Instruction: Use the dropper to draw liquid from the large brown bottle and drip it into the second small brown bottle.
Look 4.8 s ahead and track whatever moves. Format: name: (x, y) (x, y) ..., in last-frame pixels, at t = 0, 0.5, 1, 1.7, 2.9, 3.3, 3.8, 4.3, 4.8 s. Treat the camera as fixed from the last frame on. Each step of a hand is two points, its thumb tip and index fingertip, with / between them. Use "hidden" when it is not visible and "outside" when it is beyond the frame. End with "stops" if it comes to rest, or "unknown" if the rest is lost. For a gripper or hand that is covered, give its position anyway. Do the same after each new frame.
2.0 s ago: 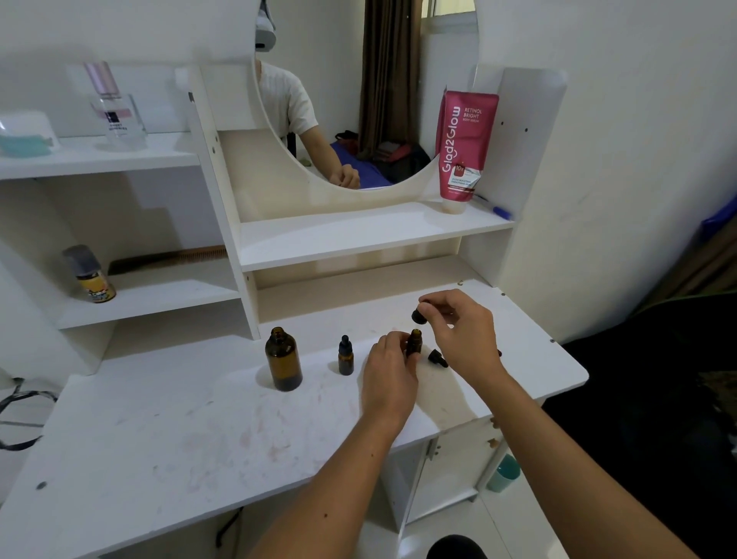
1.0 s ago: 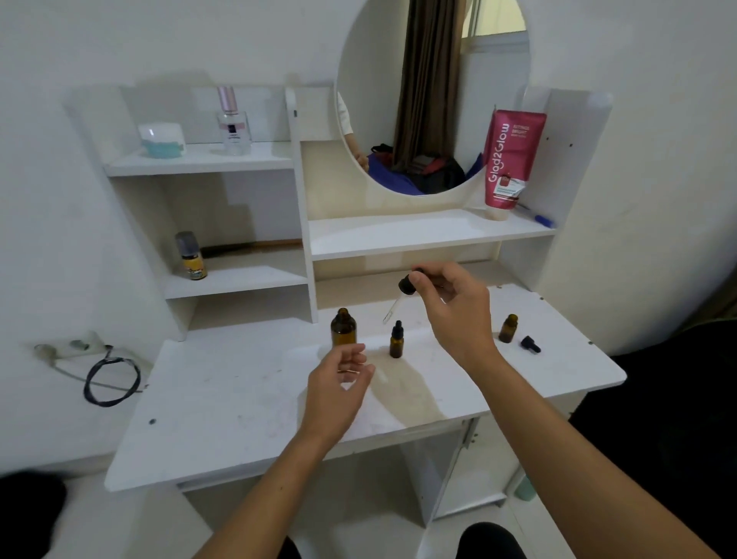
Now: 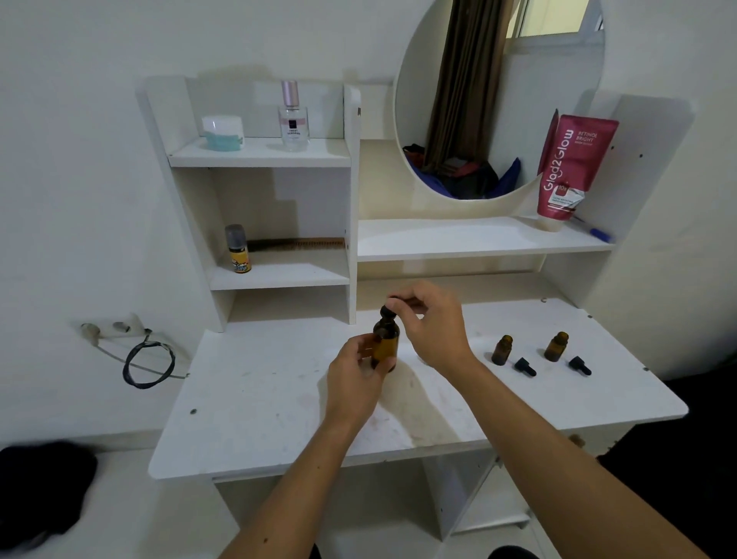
large dropper with black bulb: (388, 311) (388, 317) (393, 295) (484, 287) (521, 324) (515, 322) (524, 308) (488, 296) (418, 276)
left hand: (393, 355)/(374, 337) (389, 355)/(373, 337) (388, 355)/(371, 335) (431, 371)/(406, 353) (504, 352)/(500, 344) (499, 351)/(497, 344) (503, 358)/(486, 336) (453, 381)/(444, 361) (399, 354)/(371, 329)
right hand: (395, 302)/(392, 302) (392, 309)/(390, 306) (402, 288)/(398, 280) (497, 280)/(496, 268) (534, 316)/(530, 317) (527, 314)/(524, 317) (536, 300)/(533, 294) (501, 288)/(500, 281) (429, 268)/(429, 260)

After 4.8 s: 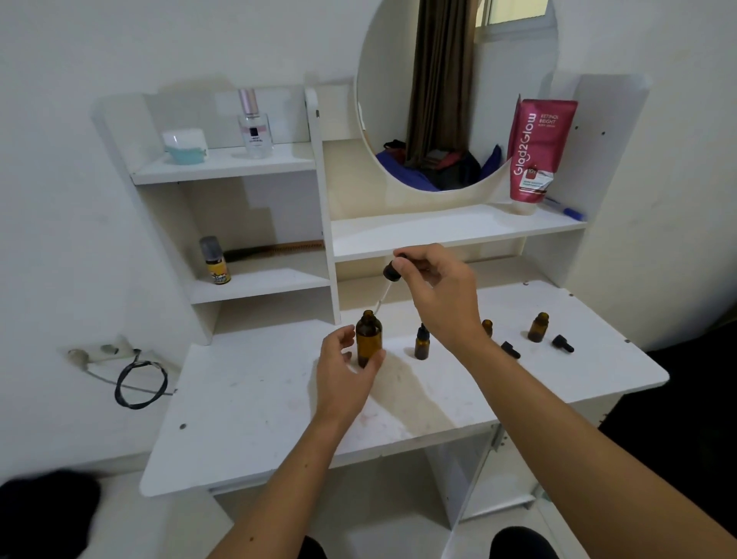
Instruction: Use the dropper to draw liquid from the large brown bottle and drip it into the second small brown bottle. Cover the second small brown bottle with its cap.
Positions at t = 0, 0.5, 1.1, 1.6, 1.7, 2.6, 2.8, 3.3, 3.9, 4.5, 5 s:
large dropper with black bulb: (393, 271) (380, 281) (368, 315) stops
small black dropper cap: (510, 349) (510, 349) (510, 349) (510, 349) (511, 349) (515, 349) (527, 350) (526, 322) (489, 325) stops
left hand: (383, 349)/(354, 327) (380, 348)/(356, 329) (382, 348)/(358, 328) (383, 355)/(345, 332) (397, 359)/(361, 337) (493, 353)/(471, 323) (494, 339)/(478, 320) (489, 338)/(481, 324) stops
right hand: (402, 262)/(401, 254) (386, 271)/(385, 263) (374, 300)/(375, 287) (434, 315)/(436, 301) (460, 321)/(463, 306) (519, 354)/(524, 350) (530, 359)/(535, 351) (534, 331)/(535, 319) (499, 325)/(488, 312) (497, 320)/(491, 311) (493, 327)/(496, 319)

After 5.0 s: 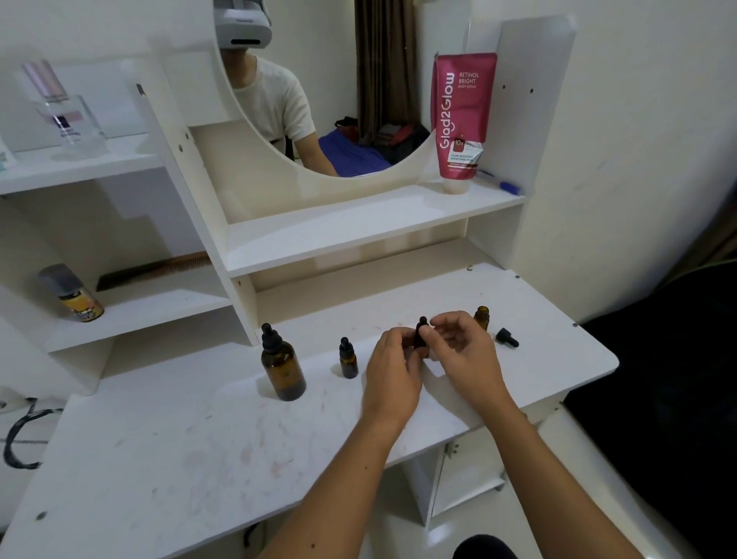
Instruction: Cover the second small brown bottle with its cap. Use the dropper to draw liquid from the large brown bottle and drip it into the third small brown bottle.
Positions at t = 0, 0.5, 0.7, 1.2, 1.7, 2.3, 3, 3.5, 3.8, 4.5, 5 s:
large dropper with black bulb: (271, 337) (271, 337) (271, 337) (271, 337) (271, 337) (271, 337) (273, 338) (271, 341) (272, 339) (285, 294) (381, 269)
left hand: (419, 345)/(418, 333) (418, 344)/(419, 334) (418, 346)/(419, 334) (420, 345)/(420, 335) (419, 347)/(420, 335) (370, 401)/(359, 380) (298, 377)/(282, 358) (294, 377)/(281, 358) (294, 379)/(280, 358) (296, 382)/(275, 357) (319, 393)/(283, 380)
right hand: (427, 331)/(430, 321) (425, 332)/(422, 322) (429, 329)/(423, 317) (426, 331)/(425, 324) (424, 333)/(425, 322) (405, 346)/(407, 329) (271, 327)/(265, 316) (274, 326)/(266, 329) (274, 326)/(266, 323) (292, 282)/(282, 274) (392, 259)/(385, 246)

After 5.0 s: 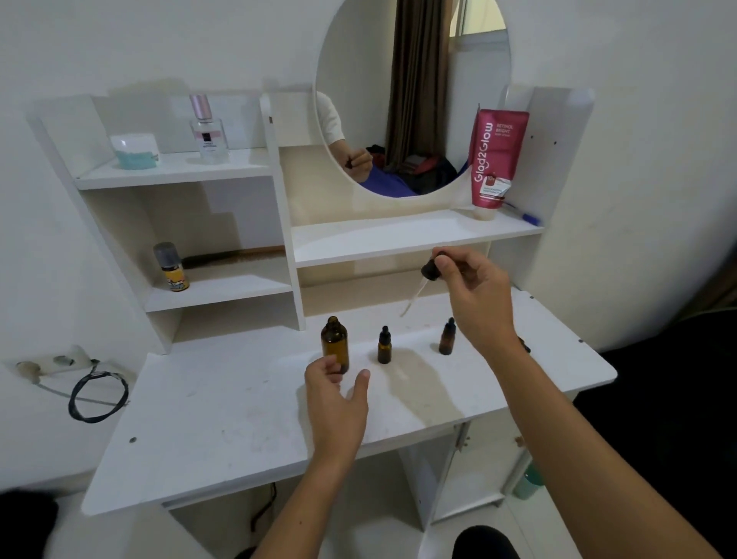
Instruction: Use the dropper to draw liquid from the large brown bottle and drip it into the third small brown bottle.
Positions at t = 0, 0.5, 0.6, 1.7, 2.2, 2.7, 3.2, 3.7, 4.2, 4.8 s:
large dropper with black bulb: (432, 270) (548, 290) (549, 289) (539, 297) (543, 285) (542, 284) (521, 298) (519, 301) (536, 280) (394, 278)
left hand: (365, 369)/(336, 356) (499, 366)/(481, 340) (508, 361)/(488, 333) (503, 334)/(496, 322) (507, 326)/(500, 318) (511, 326)/(505, 319) (507, 328)/(505, 321) (507, 327)/(505, 320) (504, 336)/(490, 318) (365, 380)/(355, 367)
right hand: (441, 262)/(436, 252) (561, 284)/(555, 277) (561, 283)/(556, 275) (550, 292)/(545, 286) (557, 279)/(551, 273) (554, 279)/(549, 272) (530, 292)/(526, 294) (527, 294)/(521, 293) (546, 273)/(540, 266) (405, 269)/(402, 259)

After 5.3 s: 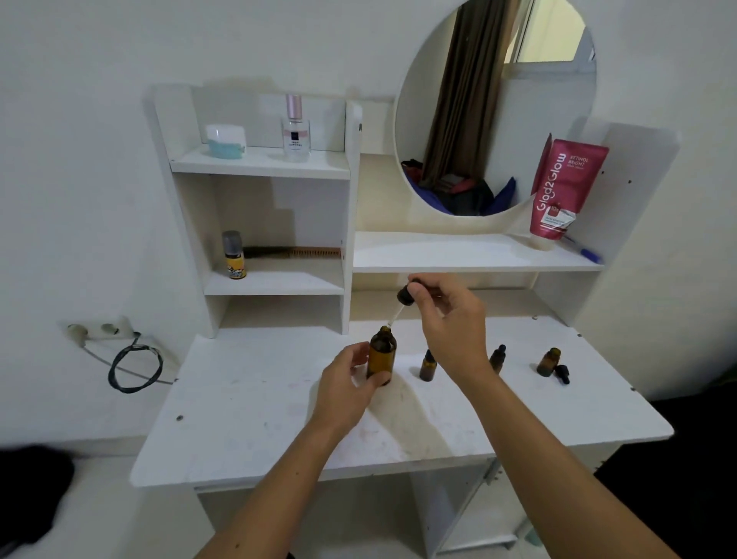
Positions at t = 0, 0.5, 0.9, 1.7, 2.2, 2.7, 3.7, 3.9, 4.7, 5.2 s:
large dropper with black bulb: (407, 295) (390, 322) (386, 319) (546, 315) (627, 333) (594, 324) (571, 340) (583, 327) (502, 304) (407, 288)
left hand: (387, 371)/(370, 344) (384, 369)/(372, 350) (382, 370)/(371, 351) (459, 402)/(443, 383) (559, 396)/(540, 362) (554, 365)/(547, 351) (556, 370)/(548, 356) (550, 372)/(533, 345) (457, 396)/(455, 379) (389, 372)/(361, 345)
right hand: (417, 287)/(413, 278) (397, 313)/(392, 314) (393, 310)/(390, 306) (561, 309)/(557, 300) (645, 329)/(641, 320) (608, 319)/(605, 314) (581, 335)/(573, 328) (593, 325)/(587, 317) (515, 298)/(513, 285) (420, 281)/(417, 269)

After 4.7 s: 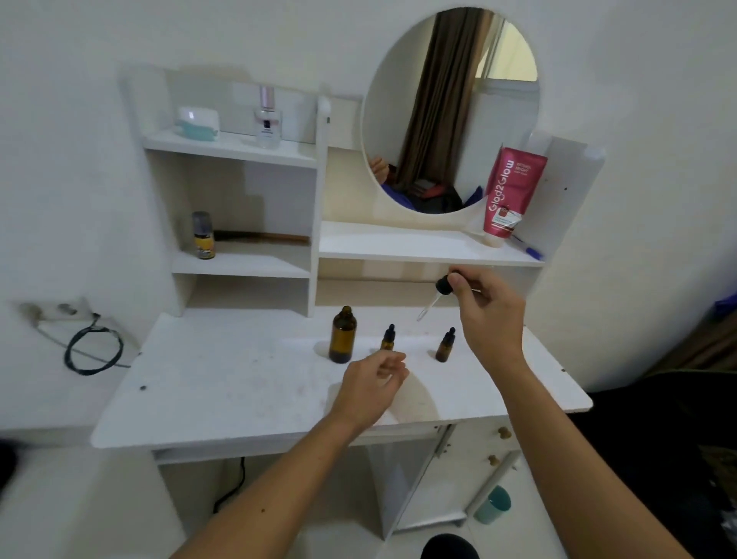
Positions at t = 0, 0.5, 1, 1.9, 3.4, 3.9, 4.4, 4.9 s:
large dropper with black bulb: (444, 285) (362, 268) (342, 304) (354, 280) (531, 308) (507, 323) (508, 322) (511, 315)
left hand: (406, 369)/(405, 355) (345, 349)/(321, 324) (342, 345)/(330, 328) (342, 346)/(327, 329) (496, 354)/(481, 332) (491, 350)/(488, 341) stops
right hand: (455, 279)/(455, 269) (373, 262)/(372, 251) (346, 296)/(344, 292) (363, 271)/(360, 265) (543, 302)/(541, 298) (515, 317)/(512, 317) (517, 317)/(512, 317) (520, 310)/(517, 306)

